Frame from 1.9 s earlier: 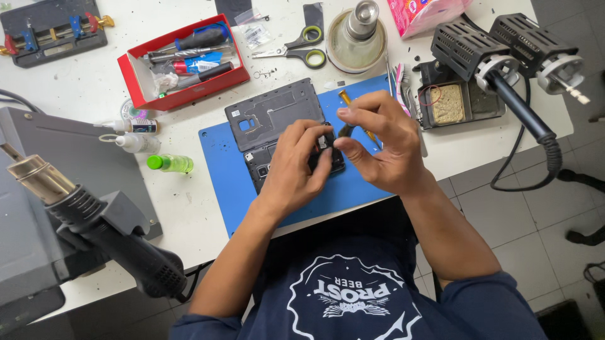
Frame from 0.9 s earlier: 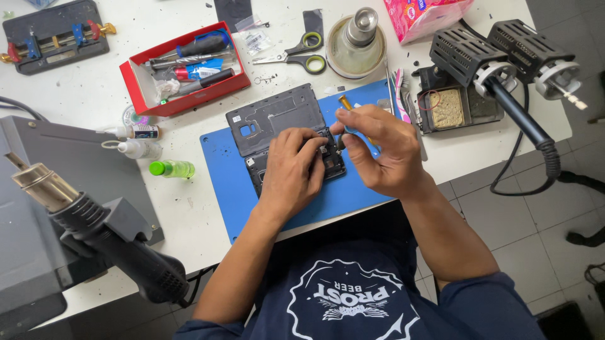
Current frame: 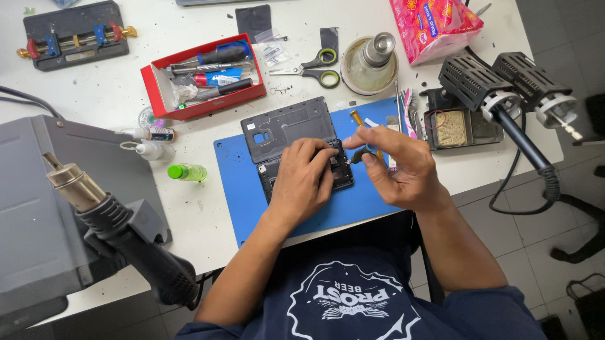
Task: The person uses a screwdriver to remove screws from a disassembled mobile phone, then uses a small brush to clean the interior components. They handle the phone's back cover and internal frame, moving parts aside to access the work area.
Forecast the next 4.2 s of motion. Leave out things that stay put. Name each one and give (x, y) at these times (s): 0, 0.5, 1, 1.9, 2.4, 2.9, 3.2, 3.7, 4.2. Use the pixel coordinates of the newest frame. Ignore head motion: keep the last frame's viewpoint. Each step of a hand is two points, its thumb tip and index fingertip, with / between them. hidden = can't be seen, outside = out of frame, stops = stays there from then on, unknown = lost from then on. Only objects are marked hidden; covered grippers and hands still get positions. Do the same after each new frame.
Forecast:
dark screwdriver with blue cap: (359, 156) (356, 157) (362, 153) (371, 151) (378, 145) (375, 139) (363, 144) (358, 148) (356, 152)
left hand: (326, 166)/(336, 154) (325, 166)/(336, 155) (325, 165)/(336, 155) (343, 174)/(339, 161) (349, 164)/(342, 163) (326, 155)/(334, 144) (323, 158)/(334, 145) (325, 160)/(336, 146) (344, 165)/(344, 148)
right hand: (363, 154)/(354, 130) (352, 161)/(349, 138) (366, 151)/(368, 118) (379, 143)/(382, 113) (392, 136)/(398, 107) (385, 129)/(387, 105) (354, 144)/(355, 124) (353, 150)/(347, 134) (353, 159)/(347, 142)

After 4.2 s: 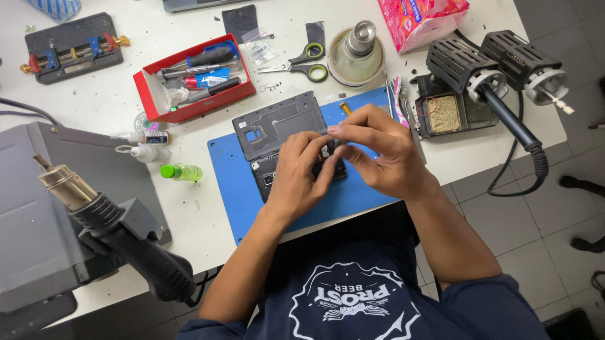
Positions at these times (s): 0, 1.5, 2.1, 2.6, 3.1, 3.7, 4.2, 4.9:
dark screwdriver with blue cap: (340, 141) (345, 128) (347, 126) (345, 133) (343, 125) (362, 121) (363, 124) (355, 135)
left hand: (335, 157)/(334, 140) (341, 143)/(336, 148) (343, 144)/(338, 145) (341, 140)/(335, 147) (346, 144)/(331, 148) (340, 152)/(333, 147) (344, 145)/(334, 146) (334, 146)/(336, 148)
right hand: (338, 148)/(330, 130) (333, 131)/(338, 94) (333, 132)/(337, 94) (329, 137)/(334, 101) (332, 133)/(334, 106) (353, 118)/(362, 92) (353, 121)/(365, 94) (341, 145)/(358, 111)

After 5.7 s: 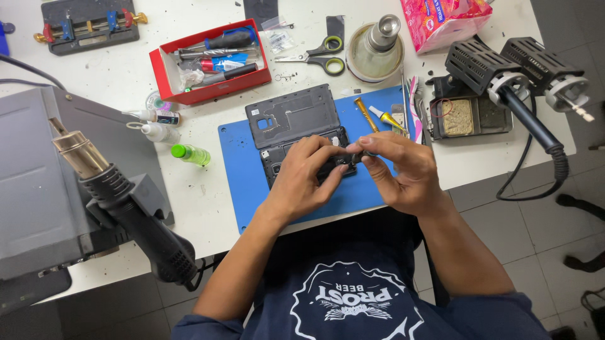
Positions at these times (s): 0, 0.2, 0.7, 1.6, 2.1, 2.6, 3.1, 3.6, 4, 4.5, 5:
dark screwdriver with blue cap: (359, 156) (356, 157) (358, 152) (364, 149) (363, 149) (359, 146) (379, 141) stops
left hand: (345, 167)/(346, 153) (354, 168)/(357, 152) (357, 160)/(350, 162) (359, 162)/(356, 163) (360, 158)/(352, 163) (362, 155)/(355, 159) (358, 177)/(350, 145) (348, 173)/(351, 156) (346, 171)/(349, 154) (332, 168)/(355, 151) (330, 165)/(353, 152)
right hand: (361, 155)/(357, 141) (363, 154)/(357, 138) (353, 158)/(356, 129) (352, 150)/(356, 123) (354, 151)/(362, 120) (352, 152)/(361, 117) (370, 143)/(378, 110) (370, 141)/(380, 110) (368, 142)/(378, 110) (369, 142)/(380, 110) (373, 138)/(393, 101)

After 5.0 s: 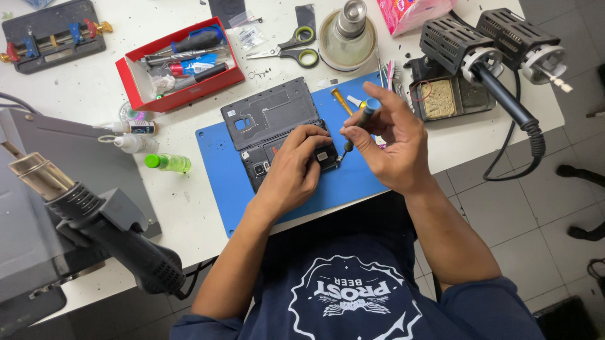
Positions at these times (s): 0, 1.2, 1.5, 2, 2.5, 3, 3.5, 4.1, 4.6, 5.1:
dark screwdriver with blue cap: (356, 131) (351, 107) (348, 108) (398, 80) (329, 108) (257, 113) (271, 115) stops
gold screwdriver: (347, 110) (347, 110) (347, 110) (347, 110) (347, 110) (347, 110) (343, 108) (338, 107) (318, 107) (288, 106)
left hand: (312, 159)/(333, 143) (331, 153)/(322, 140) (328, 149)/(331, 146) (321, 152)/(325, 152) (307, 135)/(310, 134) (312, 159)/(313, 156) (312, 157)/(314, 154) (318, 146)/(321, 141) (316, 148)/(317, 144) (300, 147)/(301, 137)
right hand: (349, 127)/(365, 87) (342, 102)/(364, 61) (336, 106)/(360, 62) (392, 54)/(448, 7) (317, 107)/(312, 92) (260, 118)/(252, 113) (321, 106)/(318, 97) (340, 114)/(334, 90) (319, 105)/(314, 74) (293, 106)/(292, 63)

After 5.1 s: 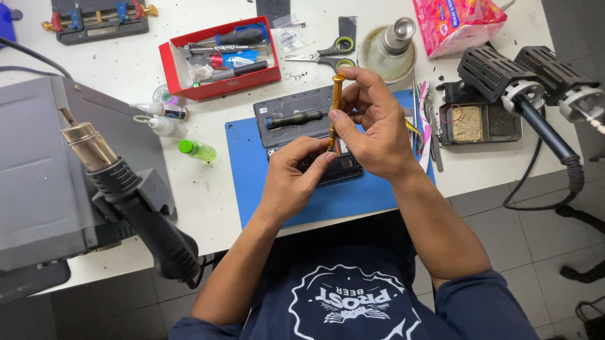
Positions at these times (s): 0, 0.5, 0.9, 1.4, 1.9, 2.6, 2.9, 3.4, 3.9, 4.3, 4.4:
gold screwdriver: (335, 111) (326, 103) (327, 103) (321, 104) (313, 124) (307, 128) (309, 121) (306, 124) (305, 119) stops
left hand: (334, 153)/(336, 144) (307, 140)/(314, 134) (291, 138)/(300, 129) (289, 138)/(299, 131) (266, 137)/(269, 120) (311, 137)/(321, 123) (317, 129)/(318, 121) (310, 129)/(316, 124) (305, 128)/(312, 121) (292, 125)/(308, 117) (289, 128)/(307, 116)
right hand: (334, 112)/(342, 71) (325, 106)/(333, 64) (329, 106)/(335, 69) (325, 108)/(328, 76) (306, 122)/(303, 103) (305, 116)/(295, 109) (306, 115)/(299, 101) (309, 117)/(299, 100) stops

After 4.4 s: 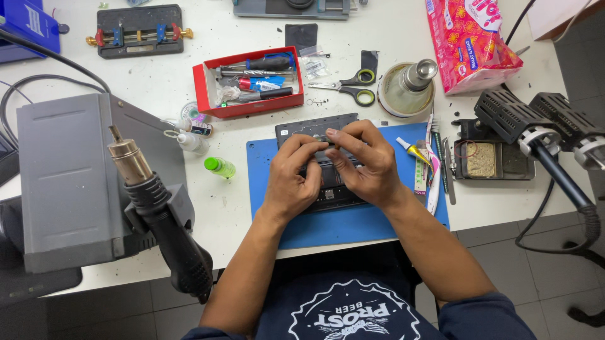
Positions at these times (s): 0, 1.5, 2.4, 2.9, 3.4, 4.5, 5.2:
left hand: (310, 155)/(329, 145) (308, 152)/(322, 142) (301, 143)/(309, 136) (300, 144)/(308, 135) (300, 146)/(308, 137) (299, 146)/(308, 138) (304, 147)/(311, 139)
right hand: (333, 148)/(327, 130) (335, 148)/(330, 126) (345, 142)/(338, 126) (338, 146)/(334, 130) (334, 149)/(332, 126) (328, 156)/(330, 129) (337, 145)/(341, 118)

